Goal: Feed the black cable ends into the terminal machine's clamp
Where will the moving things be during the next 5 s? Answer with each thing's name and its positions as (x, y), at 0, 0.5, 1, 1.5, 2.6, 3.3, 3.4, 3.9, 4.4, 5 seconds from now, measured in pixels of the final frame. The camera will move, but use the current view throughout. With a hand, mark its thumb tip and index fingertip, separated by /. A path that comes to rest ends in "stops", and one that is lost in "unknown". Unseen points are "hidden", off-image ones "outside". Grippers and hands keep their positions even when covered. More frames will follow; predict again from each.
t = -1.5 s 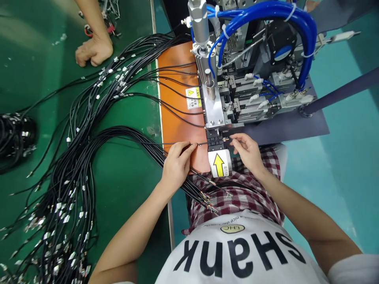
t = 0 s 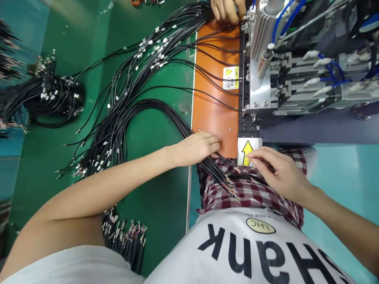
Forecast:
black cable: (200, 136) (203, 123) (208, 121) (210, 126) stops
left hand: (216, 153)/(215, 155) (241, 145)/(248, 143) (256, 143)/(258, 143) (263, 141)/(262, 142) (265, 136)/(263, 131) (264, 131)/(257, 132) (264, 132)/(257, 132) (262, 132)/(254, 134) (260, 132)/(255, 132) (263, 132)/(256, 132)
right hand: (257, 163)/(248, 159) (236, 185)/(226, 173) (264, 143)/(264, 144) (279, 130)/(277, 137) (260, 135)/(260, 138) (261, 135)/(261, 138) (260, 135)/(260, 138) (259, 135)/(259, 134) (256, 134)/(257, 136) (259, 135)/(260, 128)

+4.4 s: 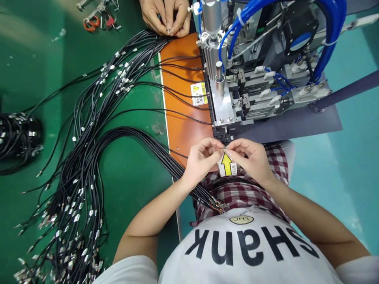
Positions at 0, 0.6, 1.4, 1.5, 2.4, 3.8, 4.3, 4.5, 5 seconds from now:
left hand: (227, 151)/(224, 150) (229, 151)/(225, 150) (230, 151)/(224, 152) (229, 151)/(224, 152) (228, 152)/(223, 152) (228, 154)/(224, 153) (229, 155)/(224, 154) (230, 155)/(225, 154) (235, 171)/(239, 172)
right hand: (226, 152)/(227, 152) (228, 152)/(228, 145) (227, 151)/(229, 152) (227, 152)/(228, 152) (226, 153)/(228, 154) (229, 156)/(230, 156) (229, 152)/(228, 153) (229, 152)/(229, 154) (239, 166)/(240, 171)

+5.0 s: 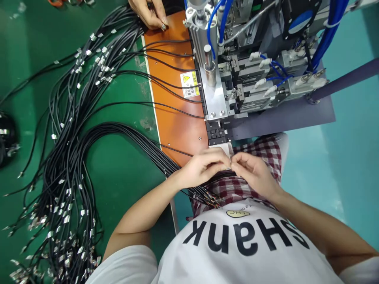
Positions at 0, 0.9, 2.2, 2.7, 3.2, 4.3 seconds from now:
black cable: (171, 148) (169, 139) (168, 139) (167, 140) (167, 139) (168, 137)
left hand: (227, 168)/(232, 169) (212, 133)/(220, 131) stops
right hand: (232, 163)/(233, 167) (226, 128)/(230, 132) (227, 126)/(229, 130) (228, 126)/(230, 130) (226, 126)/(227, 129) (230, 128)/(232, 132)

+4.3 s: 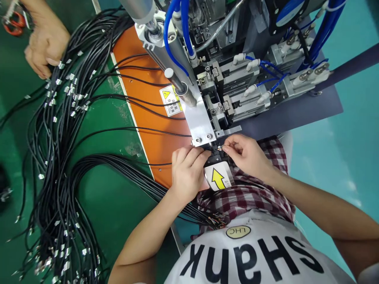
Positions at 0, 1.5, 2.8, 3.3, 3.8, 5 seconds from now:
black cable: (158, 164) (156, 161) (144, 114) stops
black cable: hidden hidden hidden (242, 239) (151, 184) (169, 210)
left hand: (205, 159)/(210, 154) (186, 180)/(191, 165) (135, 162)/(137, 152) (198, 243)/(202, 222) (126, 196)/(134, 188) (217, 213)/(219, 206)
right hand: (224, 148)/(226, 151) (218, 152)/(223, 154) (262, 166)/(262, 164) (244, 177)/(244, 175) (228, 187)/(222, 174) (235, 180)/(229, 172)

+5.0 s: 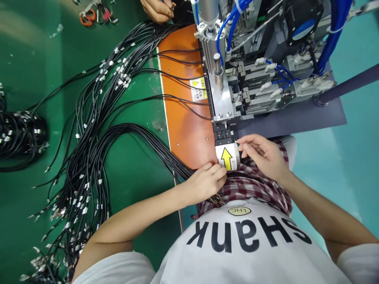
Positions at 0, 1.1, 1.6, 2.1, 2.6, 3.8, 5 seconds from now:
black cable: (184, 171) (175, 148) (176, 149) (177, 147) (177, 146) (178, 153) (180, 139)
left hand: (223, 181)/(225, 177) (223, 146)/(227, 144) (225, 146)/(227, 144) (226, 147)/(227, 146) (230, 150)/(230, 145) (229, 146)/(226, 145) (224, 144)/(226, 140)
right hand: (245, 147)/(239, 143) (235, 140)/(234, 141) (232, 145)/(233, 142) (232, 150)/(234, 146) (227, 149)/(230, 150) (226, 149)/(230, 150) (235, 139)/(239, 142)

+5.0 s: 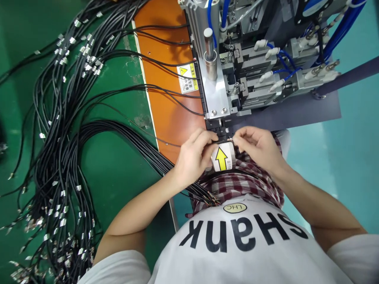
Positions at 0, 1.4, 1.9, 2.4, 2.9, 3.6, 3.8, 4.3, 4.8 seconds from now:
black cable: (166, 143) (169, 129) stops
left hand: (219, 147)/(220, 143) (213, 135)/(222, 130) (213, 135)/(222, 130) (216, 136)/(223, 131) (212, 135)/(221, 130) (214, 136)/(222, 132) (214, 135)/(222, 132) (213, 136)/(221, 133) (214, 133)/(216, 133)
right hand: (232, 141)/(235, 144) (230, 128)/(232, 131) (230, 128)/(232, 131) (231, 128)/(232, 130) (230, 126)/(232, 129) (229, 125)/(230, 128) (229, 125)/(229, 127) (229, 126)/(231, 132) (232, 129)/(233, 132)

